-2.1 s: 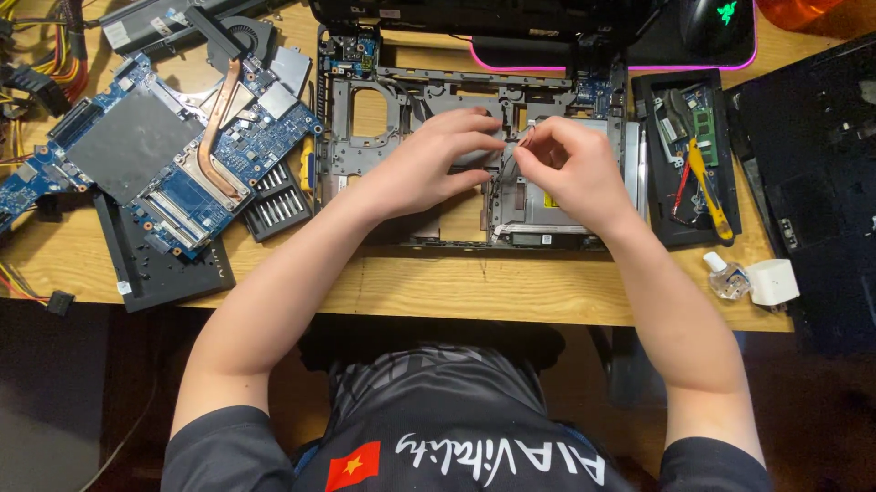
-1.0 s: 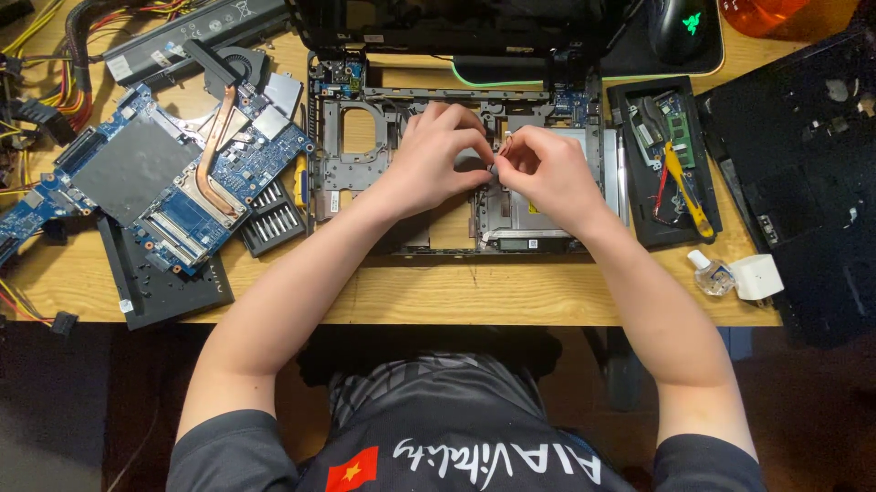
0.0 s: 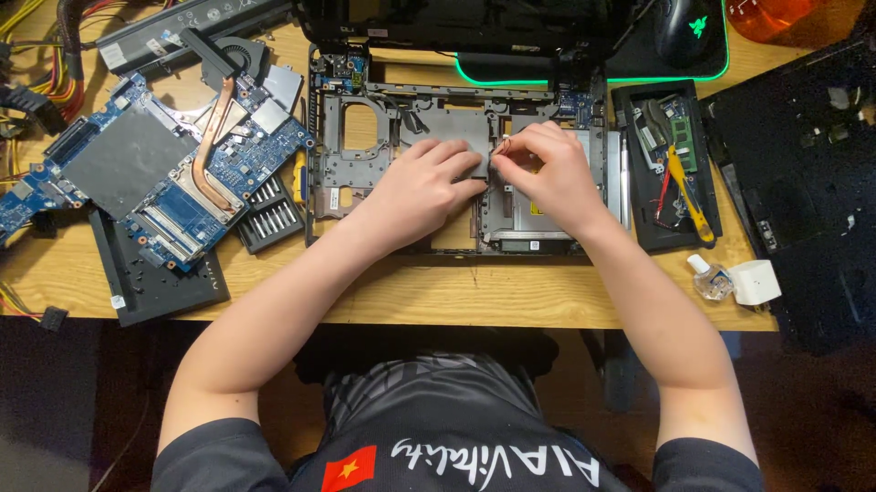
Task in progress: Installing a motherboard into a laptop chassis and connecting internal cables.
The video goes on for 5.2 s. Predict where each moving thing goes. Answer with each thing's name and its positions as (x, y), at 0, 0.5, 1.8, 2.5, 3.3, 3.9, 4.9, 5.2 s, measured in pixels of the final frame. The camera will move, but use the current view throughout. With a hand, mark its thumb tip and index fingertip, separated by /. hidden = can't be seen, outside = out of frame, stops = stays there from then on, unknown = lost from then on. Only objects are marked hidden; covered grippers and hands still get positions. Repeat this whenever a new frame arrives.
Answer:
blue laptop motherboard: (162, 161) (162, 161) (144, 154) (144, 153) outside (198, 203) (449, 151) (433, 169)
left hand: (462, 199)/(478, 183) (462, 195)/(485, 176) (260, 143)/(205, 89) (213, 87)/(198, 98) outside (222, 182)/(230, 172) (492, 136)/(498, 108) (506, 52)/(471, 92)
right hand: (497, 162)/(504, 156) (499, 167)/(504, 161) (497, 157)/(506, 155) (498, 154)/(506, 153) (500, 157)/(506, 141) (450, 277)/(366, 275) (516, 188)/(510, 166) (503, 206)/(495, 181)

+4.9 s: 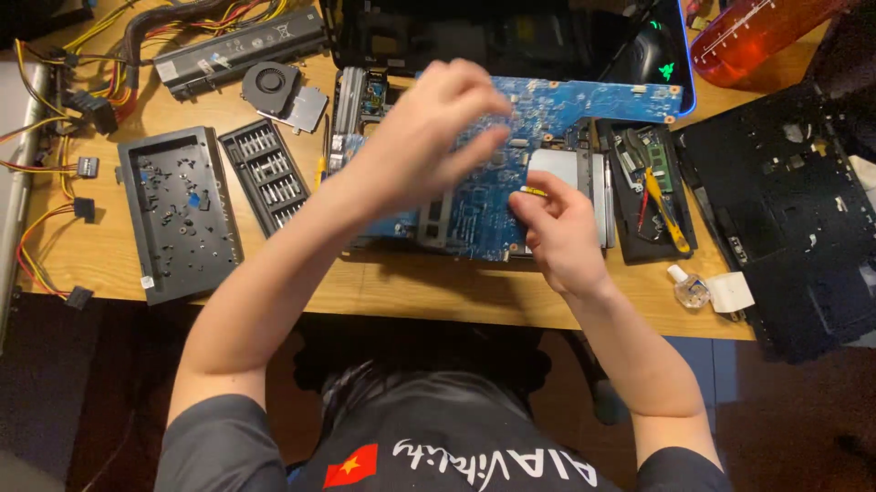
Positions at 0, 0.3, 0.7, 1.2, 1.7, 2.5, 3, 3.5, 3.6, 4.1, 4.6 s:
blue laptop motherboard: (458, 161) (443, 179) (422, 157) (417, 159) (407, 155) (431, 166) (430, 170) (430, 177) stops
thin gray internal cable: hidden hidden (506, 164) (498, 162) (495, 171) (496, 179) (501, 184) (494, 186) stops
left hand: (497, 142)/(502, 120) (508, 79)/(478, 114) (494, 49)/(457, 103) (492, 53)/(458, 105) (482, 45)/(464, 95) (496, 78)/(459, 115) (493, 99)/(460, 132) (494, 111)/(465, 137) stops
right hand: (518, 198)/(512, 179) (506, 214)/(499, 193) (536, 139)/(522, 140) (508, 155)/(504, 156) (509, 163)/(498, 162) (510, 171)/(499, 172) (512, 181)/(505, 184) (508, 181)/(498, 187) stops

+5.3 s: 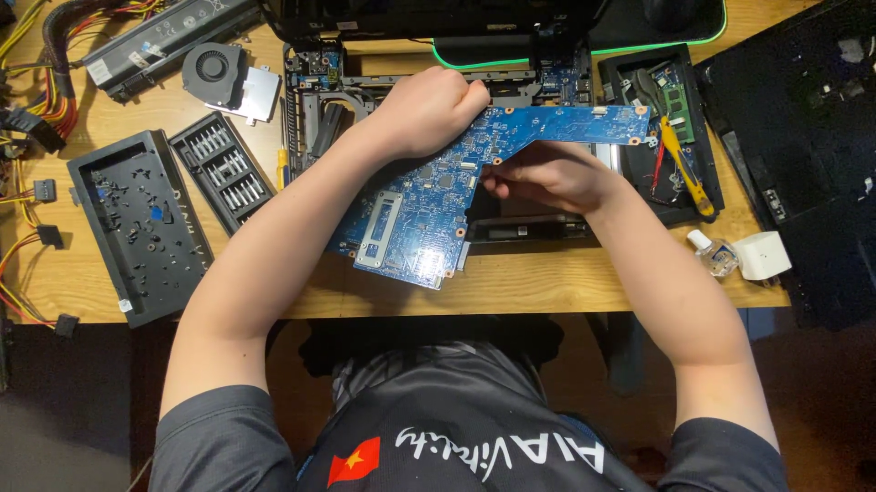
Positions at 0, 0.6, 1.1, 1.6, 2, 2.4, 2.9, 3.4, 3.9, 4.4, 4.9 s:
blue laptop motherboard: (413, 168) (415, 171) (418, 169) (416, 165) (402, 146) (402, 148) (400, 148) (401, 147) (407, 149) stops
left hand: (482, 90)/(452, 119) (479, 85)/(451, 115) (478, 88)/(456, 110) (474, 77)/(451, 102) (454, 50)/(438, 74) (452, 56)/(436, 75) (449, 59)/(438, 74) (451, 56)/(427, 83) (451, 55)/(424, 89) (450, 52)/(426, 86) (451, 51)/(427, 83)
right hand: (501, 171)/(487, 166) (504, 161)/(487, 158) (501, 161)/(488, 162) (501, 153)/(488, 147) (475, 175)/(466, 157) (486, 168)/(487, 154) (487, 172)/(490, 157) (488, 168)/(491, 154) (490, 158)/(494, 146) stops

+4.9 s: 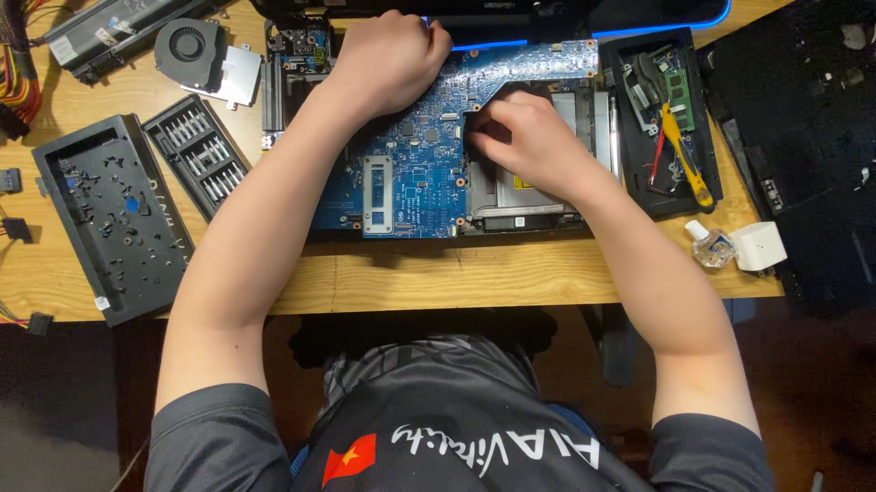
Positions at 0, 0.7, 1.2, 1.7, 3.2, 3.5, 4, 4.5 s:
left hand: (439, 27)/(414, 61) (439, 28)/(413, 64) (439, 28)/(414, 63) (439, 32)/(413, 68) (438, 28)/(412, 61) (432, 32)/(412, 43) (457, 175)/(458, 156) (448, 181)/(457, 160)
right hand: (474, 141)/(479, 125) (487, 152)/(489, 137) (487, 175)/(476, 159) (487, 166)/(480, 156) (475, 142)/(477, 135) (482, 146)/(475, 138) stops

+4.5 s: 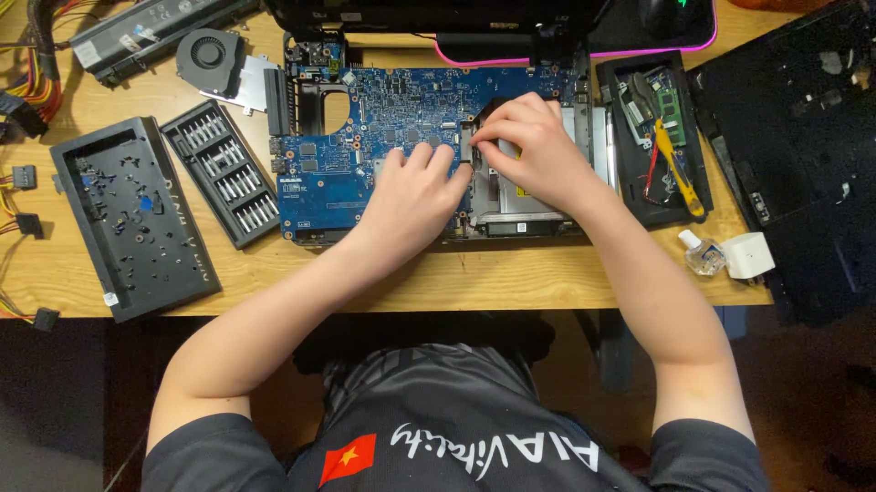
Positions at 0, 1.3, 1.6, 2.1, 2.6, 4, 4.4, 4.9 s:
black display cable: hidden hidden hidden hidden hidden (354, 73) (354, 71) (380, 106)
left hand: (449, 189)/(458, 169) (393, 196)/(393, 145) (271, 171)/(247, 135) (296, 191)/(277, 159) (338, 200)/(327, 172) (341, 73)/(331, 52) (343, 61)/(343, 43) (364, 131)/(323, 139)
right hand: (483, 152)/(479, 145) (538, 98)/(544, 74) (539, 108)/(537, 60) (552, 102)/(547, 66) (570, 112)/(566, 76) (574, 119)/(573, 82) (572, 120)/(571, 81) (570, 118)/(565, 82)

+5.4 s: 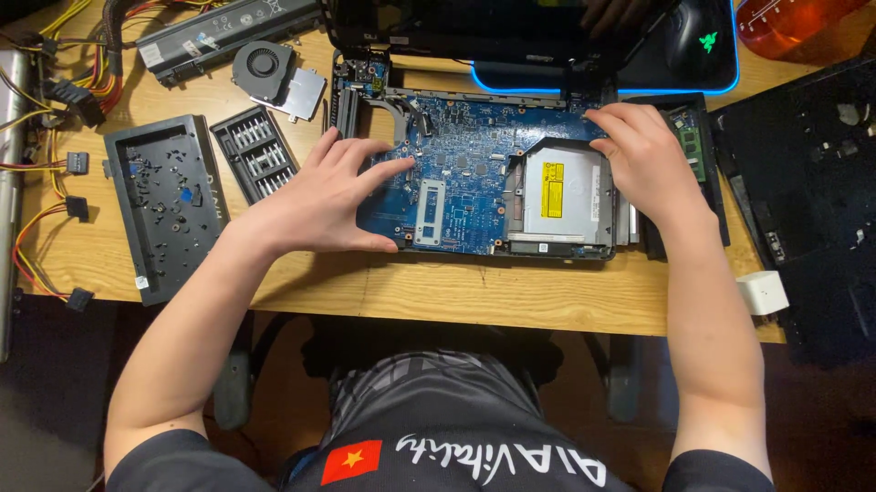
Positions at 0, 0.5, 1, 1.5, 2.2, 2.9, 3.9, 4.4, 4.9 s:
left hand: (393, 256)/(412, 157) (371, 238)/(411, 163) (372, 226)/(407, 156) (395, 249)/(406, 168) (459, 252)/(471, 202) (496, 227)/(505, 185) (493, 153)/(501, 116) (523, 143)/(521, 97) (518, 145)/(519, 97)
right hand: (595, 145)/(591, 114) (596, 144)/(590, 118) (590, 140)/(584, 114) (588, 135)/(585, 111) (588, 139)/(587, 113) (577, 156)/(556, 122) (541, 182)/(532, 163) (513, 192)/(513, 166) (508, 194)/(507, 169)

